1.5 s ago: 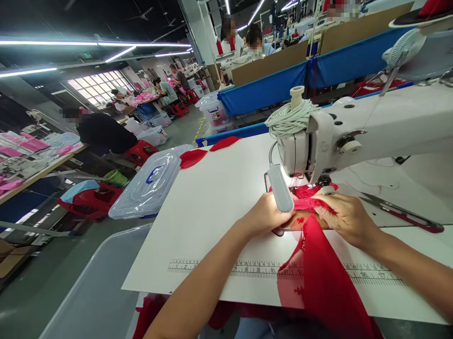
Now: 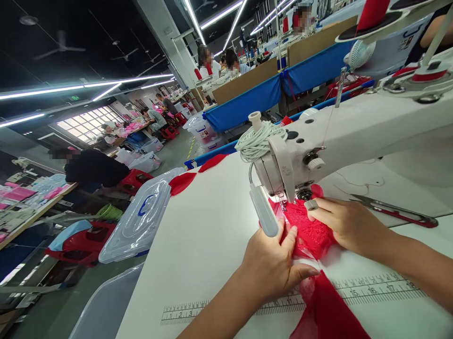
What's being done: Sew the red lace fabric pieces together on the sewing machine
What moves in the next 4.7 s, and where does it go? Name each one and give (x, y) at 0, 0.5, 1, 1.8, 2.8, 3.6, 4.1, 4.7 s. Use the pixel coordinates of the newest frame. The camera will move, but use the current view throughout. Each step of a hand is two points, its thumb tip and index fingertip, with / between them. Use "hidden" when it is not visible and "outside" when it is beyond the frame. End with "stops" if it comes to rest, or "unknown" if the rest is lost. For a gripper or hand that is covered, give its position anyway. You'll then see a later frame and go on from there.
red lace fabric piece: (306, 231) (305, 231) (304, 229) (300, 226) (293, 213) stops
red lace fabric piece: (326, 315) (326, 315) (326, 315) (326, 315) (324, 301) (316, 306) (318, 301) (317, 300)
left hand: (322, 278)/(294, 228) (318, 270)/(294, 228) (311, 263)/(292, 226) (320, 271)/(292, 224) (277, 222)/(291, 223) (288, 227)/(287, 235) (298, 231)/(293, 236) (296, 239)/(294, 245)
right hand: (336, 219)/(317, 226) (339, 219)/(322, 227) (336, 217)/(322, 227) (327, 214)/(310, 219) (300, 215)/(306, 228) (298, 228)/(304, 236) unknown

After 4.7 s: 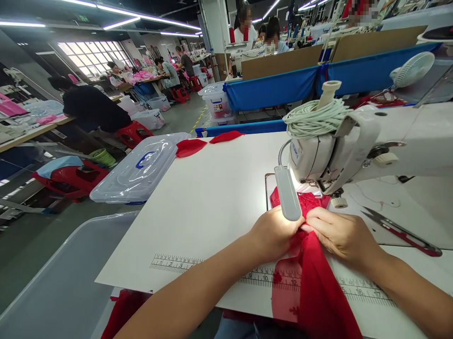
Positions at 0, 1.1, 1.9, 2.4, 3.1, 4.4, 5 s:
red lace fabric piece: (306, 204) (315, 213) (313, 208) (308, 204) (309, 204) (307, 196) (303, 195)
left hand: (299, 230)/(296, 234) (317, 252)/(304, 229) (322, 248)/(303, 222) (326, 257)/(301, 219) (323, 264)/(300, 219) (337, 271)/(311, 214) (329, 263)/(299, 213)
right hand: (308, 227)/(310, 232) (331, 225)/(322, 232) (327, 217)/(322, 228) (322, 219)/(312, 222) (323, 217)/(320, 230) (321, 223)/(303, 224) (317, 219)/(304, 222)

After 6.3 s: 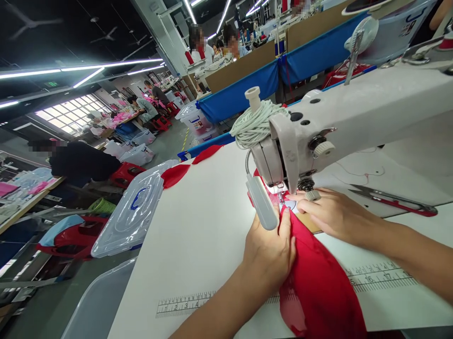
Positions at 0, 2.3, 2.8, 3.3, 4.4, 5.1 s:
red lace fabric piece: (275, 196) (254, 195) stops
red lace fabric piece: (319, 281) (342, 287) (325, 270) (308, 292) (322, 291) (329, 267)
left hand: (295, 236)/(287, 210) (353, 327)/outside outside (312, 240)/(295, 244) (288, 246)/(296, 243) (291, 234)/(294, 228)

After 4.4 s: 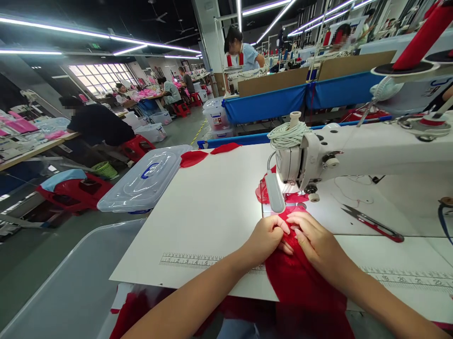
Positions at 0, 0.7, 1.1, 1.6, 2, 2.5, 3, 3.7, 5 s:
red lace fabric piece: (301, 268) (309, 257) (309, 256) (309, 257) (308, 255) (309, 254) (308, 255) (307, 253) (306, 249)
left hand: (281, 235)/(288, 233) (286, 226)/(289, 224) (287, 229)/(286, 216) (289, 228)/(287, 213) (287, 226)/(286, 209) (304, 239)/(289, 209) (304, 241)/(289, 219) (304, 247)/(288, 215) (304, 250)/(289, 218)
right hand: (298, 229)/(286, 229) (310, 230)/(290, 225) (311, 227)/(292, 222) (309, 225)/(289, 219) (308, 224)/(289, 219) (307, 222)/(287, 213) (313, 227)/(293, 222) (313, 223)/(294, 221) (315, 227)/(295, 224)

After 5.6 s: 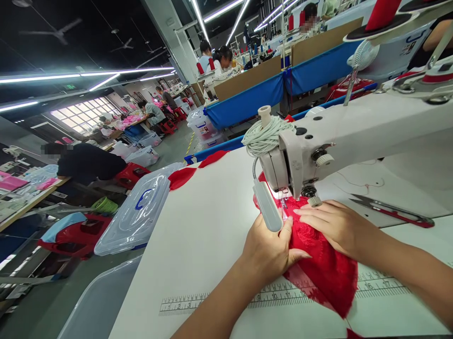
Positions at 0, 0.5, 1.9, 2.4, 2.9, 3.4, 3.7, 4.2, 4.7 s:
red lace fabric piece: (259, 193) (259, 193) (259, 193) (259, 193) (259, 193) (259, 193) (259, 193) (254, 199) (246, 167)
red lace fabric piece: (319, 256) (317, 255) (316, 254) (316, 248) (313, 246) (313, 246) (309, 248) (289, 228) (298, 233)
left hand: (314, 255)/(289, 218) (320, 274)/(296, 232) (318, 264)/(295, 225) (309, 250)/(292, 218) (307, 251)/(291, 217) (311, 255)/(292, 217) (309, 254)/(290, 220) (259, 178)/(262, 175) (251, 173)/(249, 162)
right hand: (319, 224)/(297, 223) (327, 233)/(302, 237) (323, 229)/(300, 232) (323, 224)/(301, 227) (325, 226)/(299, 223) (323, 223)/(297, 220) (323, 224)/(294, 219) (317, 220)/(288, 212) (321, 211)/(290, 201)

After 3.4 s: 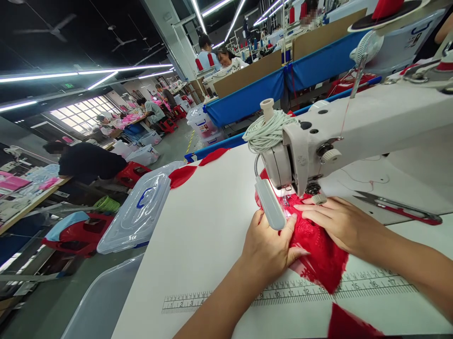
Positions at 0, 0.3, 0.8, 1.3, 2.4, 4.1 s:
red lace fabric piece: (260, 186) (260, 186) (258, 195) (248, 164) (250, 171) (250, 171)
red lace fabric piece: (316, 243) (312, 245) (292, 225) (300, 230) (304, 221) (308, 208)
left hand: (314, 252)/(295, 214) (312, 251)/(292, 217) (260, 175)/(263, 172) (252, 170)/(250, 159) (292, 247)/(292, 253) (297, 218)/(290, 222)
right hand: (326, 220)/(300, 217) (326, 221)/(296, 216) (320, 216)/(290, 209) (324, 208)/(292, 198) (343, 244)/(319, 241) unknown

